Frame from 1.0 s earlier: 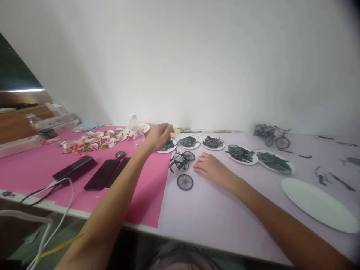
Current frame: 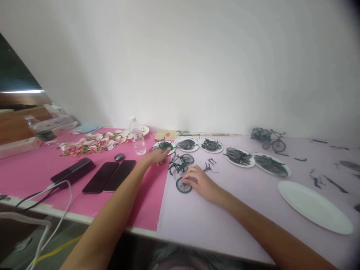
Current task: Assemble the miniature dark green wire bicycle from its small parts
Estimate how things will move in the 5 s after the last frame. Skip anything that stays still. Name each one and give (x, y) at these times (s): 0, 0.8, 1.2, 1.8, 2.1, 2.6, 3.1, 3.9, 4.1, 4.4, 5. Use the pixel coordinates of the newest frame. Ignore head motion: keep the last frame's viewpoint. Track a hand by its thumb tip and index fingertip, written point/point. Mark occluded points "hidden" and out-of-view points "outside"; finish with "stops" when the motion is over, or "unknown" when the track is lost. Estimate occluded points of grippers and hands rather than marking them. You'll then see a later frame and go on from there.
dark green miniature bicycle frame: (180, 163) (180, 163) (180, 163) (181, 163) (181, 163) (181, 154) (189, 148) (190, 143) (186, 139) (188, 140) (200, 151)
miniature spoked wheel: (184, 185) (184, 185) (184, 185) (185, 185) (186, 185) (188, 183) (194, 177) (201, 162) (204, 162) (209, 158) (207, 158)
left hand: (172, 148)/(165, 163) (172, 149)/(165, 162) (172, 150)/(165, 162) (180, 162)/(171, 166) (180, 166)/(176, 170) (182, 158)/(180, 160) (187, 154)/(185, 154) (185, 149)/(183, 148) (183, 146)/(182, 145) (187, 147)/(185, 147) (197, 159)/(194, 158)
right hand: (182, 180)/(182, 182) (181, 180)/(184, 184) (181, 181)/(184, 183) (182, 186)/(182, 176) (183, 186)/(184, 178) (186, 187)/(184, 175) (191, 179)/(190, 177) (199, 163)/(197, 161) (201, 161)/(200, 160) (206, 157)/(206, 155) (206, 155)/(204, 156)

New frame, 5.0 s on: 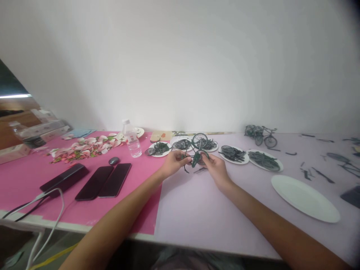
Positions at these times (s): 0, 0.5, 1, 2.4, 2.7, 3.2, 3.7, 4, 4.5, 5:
miniature spoked wheel: (202, 157) (201, 160) (198, 160) (202, 157) (201, 158) (200, 161) (201, 159) (201, 159) (197, 161) (194, 162)
right hand: (202, 154)/(199, 155) (201, 155)/(198, 158) (198, 159)/(197, 155) (202, 158)/(205, 154) (201, 159)/(202, 152) (200, 161)/(200, 157) (198, 161)/(200, 157) stops

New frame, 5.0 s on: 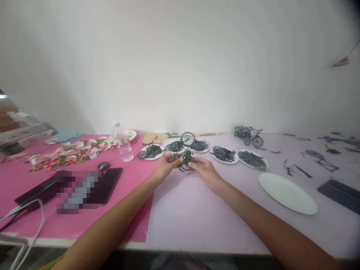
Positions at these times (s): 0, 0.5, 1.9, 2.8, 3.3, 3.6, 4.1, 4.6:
dark green miniature bicycle frame: (185, 151) (184, 151) (184, 152) (175, 146) (175, 145) (178, 147) (183, 149) (181, 149)
miniature spoked wheel: (187, 164) (187, 164) (187, 164) (182, 158) (182, 157) (183, 158) stops
right hand: (189, 163)/(188, 160) (189, 163)/(189, 158) (187, 163)/(187, 159) (196, 170)/(196, 172) (191, 168)/(192, 171) (186, 171)/(189, 174) (187, 169)/(189, 171) (188, 165)/(190, 168)

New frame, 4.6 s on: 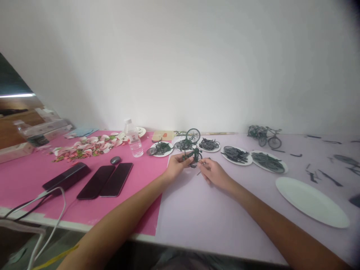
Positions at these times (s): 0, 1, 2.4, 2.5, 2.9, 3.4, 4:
dark green miniature bicycle frame: (191, 148) (191, 150) (183, 149) (183, 150) (184, 150) (184, 151) (186, 152)
thin metal axle pin: hidden hidden (214, 172) (214, 172) (214, 172) (207, 162) (200, 165)
right hand: (198, 164)/(199, 167) (199, 161)/(201, 162) (217, 168)/(216, 168) (217, 169)/(217, 168) (214, 171)/(214, 173) (207, 161)/(207, 163) (201, 165)/(197, 163)

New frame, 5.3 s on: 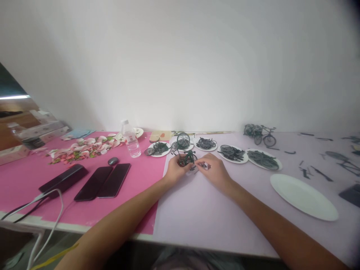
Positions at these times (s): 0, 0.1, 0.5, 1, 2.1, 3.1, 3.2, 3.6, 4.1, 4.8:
right hand: (198, 163)/(195, 164) (197, 163)/(195, 163) (195, 164)/(196, 165) (195, 164)/(200, 168) (196, 163)/(202, 170) (197, 165)/(200, 167) (197, 164)/(200, 168) (197, 161)/(201, 170) stops

